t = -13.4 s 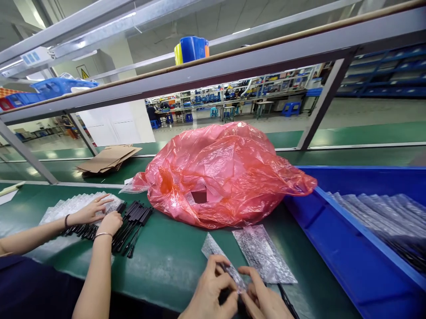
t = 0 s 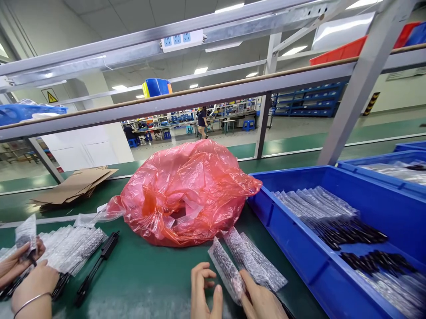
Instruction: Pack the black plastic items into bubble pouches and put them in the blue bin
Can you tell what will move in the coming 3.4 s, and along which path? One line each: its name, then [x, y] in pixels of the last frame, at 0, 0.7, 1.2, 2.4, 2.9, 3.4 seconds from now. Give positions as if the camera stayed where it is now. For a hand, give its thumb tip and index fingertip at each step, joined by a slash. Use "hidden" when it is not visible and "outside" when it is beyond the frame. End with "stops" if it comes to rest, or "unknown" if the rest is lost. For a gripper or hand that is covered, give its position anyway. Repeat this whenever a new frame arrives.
bunch of bubble pouches with black items: [257, 261] [253, 263] [243, 252] [230, 305] [416, 218] outside
bubble pouch with black item: [227, 270] [238, 259] [236, 250] hidden hidden hidden
left hand: [214, 281]/[214, 277] [240, 270]/[234, 253] [254, 274]/[231, 239] [237, 308]/[232, 290] unknown
right hand: [246, 287]/[236, 281] [264, 255]/[260, 252] [249, 243]/[253, 251] [244, 312]/[244, 299] outside outside

